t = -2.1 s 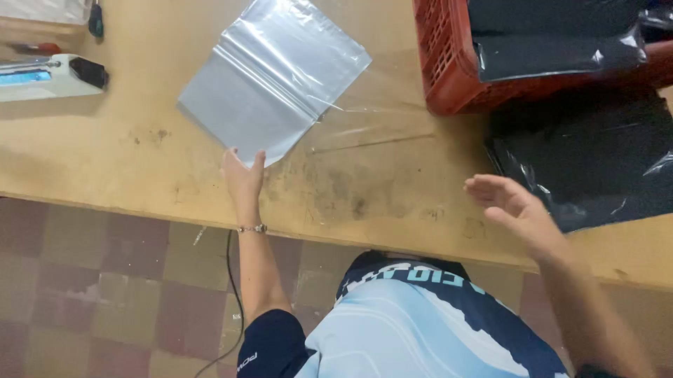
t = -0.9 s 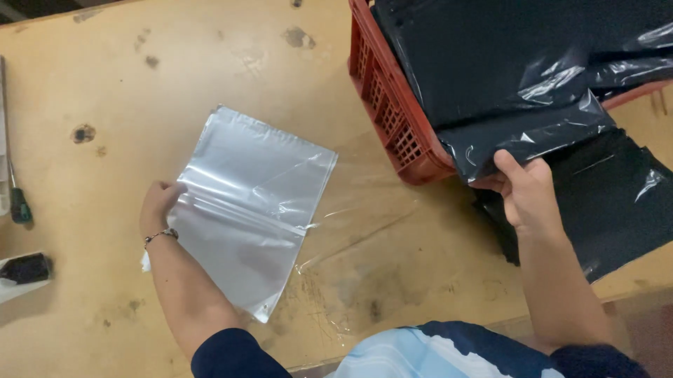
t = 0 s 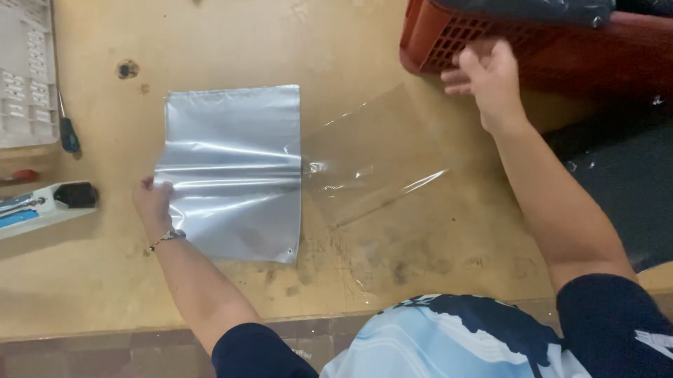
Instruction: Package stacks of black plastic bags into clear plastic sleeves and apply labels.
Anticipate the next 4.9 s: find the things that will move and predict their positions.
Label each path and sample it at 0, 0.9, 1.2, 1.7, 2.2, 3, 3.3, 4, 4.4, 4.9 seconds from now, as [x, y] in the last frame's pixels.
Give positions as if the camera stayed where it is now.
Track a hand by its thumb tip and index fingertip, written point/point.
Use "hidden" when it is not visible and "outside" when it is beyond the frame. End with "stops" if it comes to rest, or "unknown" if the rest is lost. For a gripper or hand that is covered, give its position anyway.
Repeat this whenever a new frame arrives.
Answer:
stack of clear plastic sleeves: [231, 174] [535, 229] [505, 296] [271, 110] [304, 95] [317, 110] stops
single clear plastic sleeve: [373, 158] [373, 158] [373, 158] [373, 158] [373, 158] [370, 210] [370, 217] [311, 218] stops
bundle of black plastic bags: [626, 184] [626, 184] [626, 184] [626, 184] [626, 184] [626, 184] [649, 200] [599, 254] [512, 221] [506, 222]
left hand: [167, 185]/[153, 176] [484, 260]/[499, 279] [420, 236]/[444, 236] [267, 27]/[278, 23] [356, 162]/[343, 146] [337, 206]/[332, 180] [374, 269]/[358, 223] [493, 206]/[484, 208] [434, 219]/[426, 203] [532, 210]/[507, 202]
right hand: [465, 50]/[470, 49] [514, 195]/[526, 137] [518, 256]/[456, 213] [346, 152]/[353, 143] [366, 117]/[384, 111] [531, 266]/[540, 257] [572, 265]/[595, 246] [625, 350]/[604, 336] [555, 297]/[543, 290] [614, 271]/[621, 266]

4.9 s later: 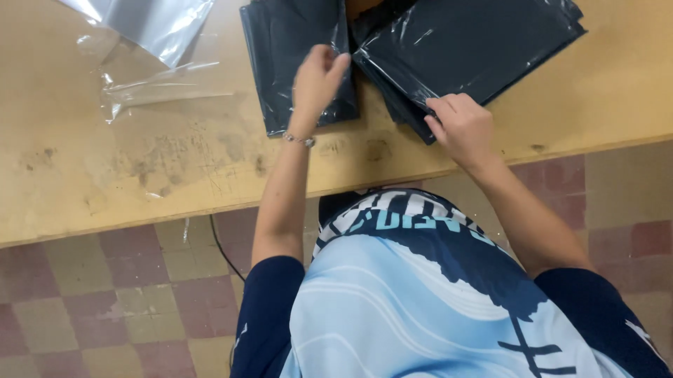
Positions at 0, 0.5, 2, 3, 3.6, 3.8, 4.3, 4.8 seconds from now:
bundle of black plastic bags: [471, 50] [463, 79] [292, 44] [291, 49] [291, 49] [291, 49] hidden hidden
bundle of black plastic bags: hidden hidden [466, 28] [480, 36] [433, 48] [331, 37] [291, 42] [292, 42]
left hand: [345, 56]/[335, 58] [394, 116]/[399, 116] [299, 98]/[270, 75] [406, 39]/[379, 42] [391, 99]/[372, 85] [269, 72]/[251, 90] [261, 92]/[260, 105] [364, 100]/[360, 80]
right hand: [429, 113]/[429, 103] [500, 110]/[503, 121] [414, 133]/[417, 101] [419, 126]/[422, 112] [425, 76]/[400, 78] [387, 2]/outside outside [424, 137]/[416, 99]

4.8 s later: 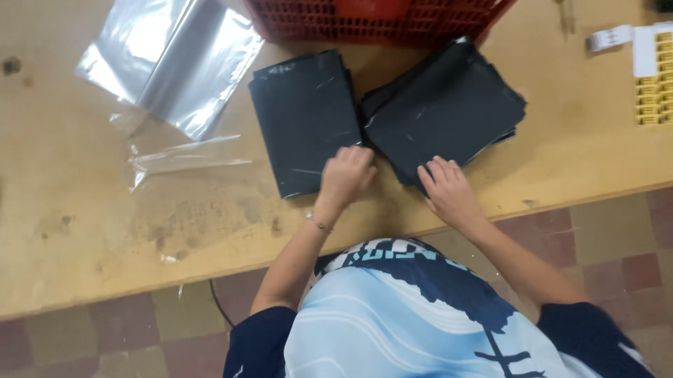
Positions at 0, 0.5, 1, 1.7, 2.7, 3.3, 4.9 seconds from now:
single clear plastic sleeve: [191, 173] [191, 173] [191, 173] [191, 173] [191, 173] [197, 186] [225, 78]
bundle of black plastic bags: [446, 113] [459, 166] [335, 121] [306, 125] [326, 183] [310, 201] [310, 201]
left hand: [372, 168]/[369, 153] [441, 200]/[444, 199] [305, 193]/[309, 193] [279, 195]/[271, 179] [265, 225]/[261, 219] [226, 231]/[215, 214] [152, 41]/[134, 54]
right hand: [427, 199]/[419, 168] [524, 164]/[493, 168] [367, 88]/[361, 60] [341, 115]/[356, 90] [352, 192]/[368, 174] [287, 237]/[275, 221] [212, 16]/[237, 25]

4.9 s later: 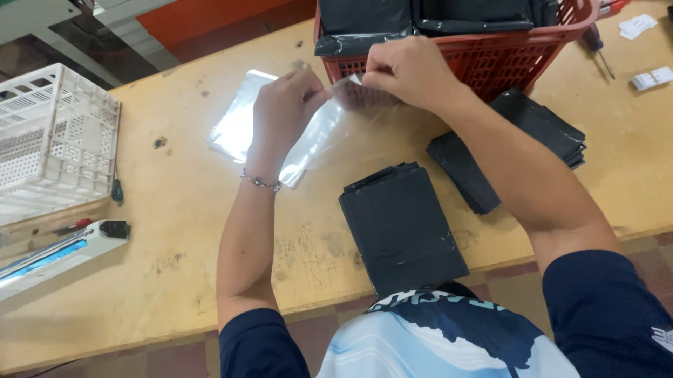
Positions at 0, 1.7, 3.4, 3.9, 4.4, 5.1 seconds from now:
single clear plastic sleeve: [352, 121] [355, 131] [374, 183] [369, 186] [355, 186] [355, 186]
left hand: [328, 90]/[314, 99] [323, 99]/[325, 107] [281, 164]/[291, 187] [294, 171]/[300, 178] [286, 187]/[295, 201] [328, 188]/[311, 175]

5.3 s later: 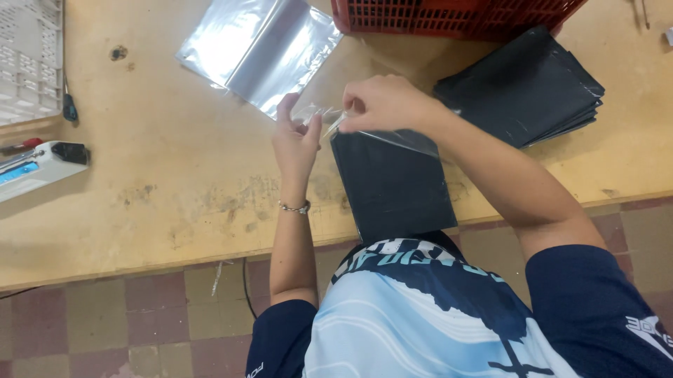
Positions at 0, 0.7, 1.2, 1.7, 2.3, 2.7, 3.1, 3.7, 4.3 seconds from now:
single clear plastic sleeve: [352, 126] [353, 127] [354, 129] [358, 111] [385, 113] [369, 81] [380, 68] [375, 84] [373, 107]
left hand: [316, 118]/[301, 99] [314, 133]/[310, 133] [326, 140]/[309, 125] [303, 139]/[300, 140] [328, 130]/[311, 143] [309, 104]/[294, 114] [317, 104]/[313, 111] [311, 120]/[318, 118] [330, 147]/[329, 149]
right hand: [339, 124]/[350, 116] [380, 95]/[384, 92] [377, 128]/[379, 123] [404, 130]/[412, 121] [440, 83]/[455, 93] [428, 50]/[439, 42] [436, 49]/[439, 54] [434, 65]/[432, 64] [414, 117]/[408, 115]

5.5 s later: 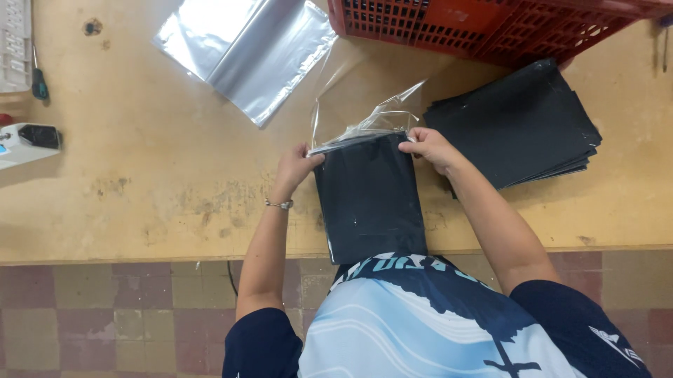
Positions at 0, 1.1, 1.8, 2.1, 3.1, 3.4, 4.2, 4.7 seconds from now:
single clear plastic sleeve: [363, 121] [366, 146] [366, 141] [365, 152] [366, 182] [365, 177] [370, 110] [372, 149]
bundle of black plastic bags: [369, 198] [373, 195] [373, 196] [372, 198] [369, 191] [366, 193] [363, 126] [373, 142]
left hand: [324, 158]/[309, 161] [321, 174]/[316, 179] [334, 163]/[342, 165] [331, 183]/[337, 179] [328, 240]/[325, 239] [317, 230]/[317, 236] [255, 134]/[246, 155] [329, 219]/[321, 218]
right hand: [399, 146]/[413, 145] [407, 155]/[397, 152] [406, 165]/[404, 169] [413, 174]/[412, 185] [427, 216]/[430, 211] [428, 209]/[430, 205] [488, 47]/[477, 70] [449, 159]/[448, 155]

